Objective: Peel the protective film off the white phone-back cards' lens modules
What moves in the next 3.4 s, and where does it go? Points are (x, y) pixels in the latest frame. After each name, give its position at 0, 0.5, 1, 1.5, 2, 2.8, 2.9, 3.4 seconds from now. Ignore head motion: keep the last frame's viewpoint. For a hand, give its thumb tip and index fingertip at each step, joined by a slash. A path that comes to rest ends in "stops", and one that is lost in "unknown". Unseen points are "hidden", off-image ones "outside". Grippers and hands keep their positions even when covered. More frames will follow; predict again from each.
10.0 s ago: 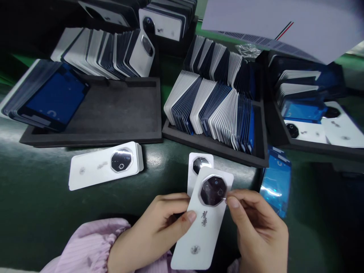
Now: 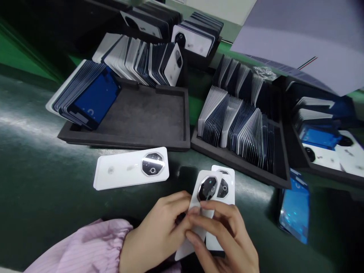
white phone-back card: (197, 214) (206, 227) (207, 231) (207, 231) (203, 226) (228, 213) (235, 216) (235, 216)
white phone-back card: (132, 168) (132, 168) (132, 168) (132, 168) (132, 168) (138, 170) (151, 178) (210, 228)
clear protective lens film: (207, 190) (212, 196) (216, 202) (216, 203) (210, 197) (220, 183) stops
clear protective lens film: (152, 164) (152, 164) (152, 164) (152, 164) (152, 164) (153, 162) (161, 170) (216, 199)
left hand: (196, 210)/(194, 232) (205, 214)/(211, 236) (206, 220)/(215, 242) (204, 221)/(207, 246) (201, 217)/(209, 231) (135, 180)/(133, 152) (152, 191)/(150, 153) (213, 209)/(210, 202)
right hand: (192, 225)/(187, 222) (235, 216)/(236, 225) (229, 210)/(229, 216) (227, 209)/(228, 217) (221, 208)/(221, 223) (241, 194)/(236, 190) (228, 211)/(222, 195) (234, 219)/(209, 224)

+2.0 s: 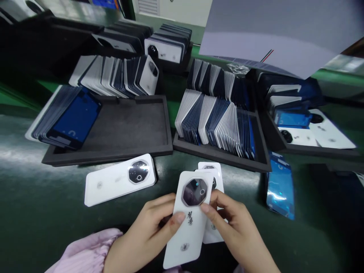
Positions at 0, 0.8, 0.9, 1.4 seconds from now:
white phone-back card: (188, 220) (215, 205) stops
white phone-back card: (119, 180) (125, 179) (136, 185) (190, 220)
clear protective lens film: (195, 193) (207, 177) stops
clear protective lens film: (138, 171) (140, 170) (147, 175) (198, 193)
left hand: (185, 212)/(193, 223) (123, 189)/(119, 164) (140, 197)/(133, 162) (193, 202)/(194, 197)
right hand: (204, 201)/(207, 214) (224, 185)/(222, 182) (209, 202)/(206, 189) (210, 208)/(192, 217)

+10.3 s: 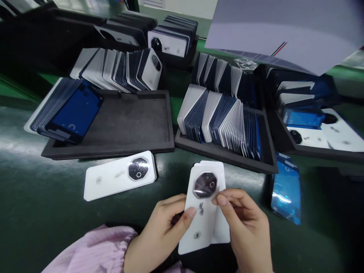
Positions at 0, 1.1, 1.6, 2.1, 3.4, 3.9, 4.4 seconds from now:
white phone-back card: (201, 209) (201, 212) (217, 204) (225, 197) stops
white phone-back card: (119, 175) (119, 175) (123, 175) (125, 175) (197, 222) (196, 225) (198, 213)
clear protective lens film: (205, 185) (204, 187) (212, 176) stops
clear protective lens film: (138, 168) (138, 168) (137, 169) (136, 169) (201, 192) (200, 194) (161, 226)
right hand: (216, 194)/(216, 200) (215, 195)/(216, 205) (227, 189)/(225, 189) (238, 194)/(231, 183) (209, 209)/(199, 204) (208, 208)/(204, 204) (185, 259)/(178, 254)

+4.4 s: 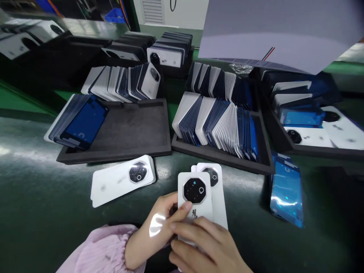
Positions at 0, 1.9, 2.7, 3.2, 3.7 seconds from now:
clear protective lens film: (159, 225) (140, 230) (141, 235) (143, 236) (149, 230)
left hand: (194, 201)/(193, 215) (184, 213)/(192, 239) (182, 210)/(189, 241) (181, 205)/(188, 236) (181, 201)/(193, 227)
right hand: (177, 253)/(171, 249) (199, 221)/(188, 217) (199, 224)/(187, 219) (198, 227)/(188, 221) (207, 225)/(195, 230)

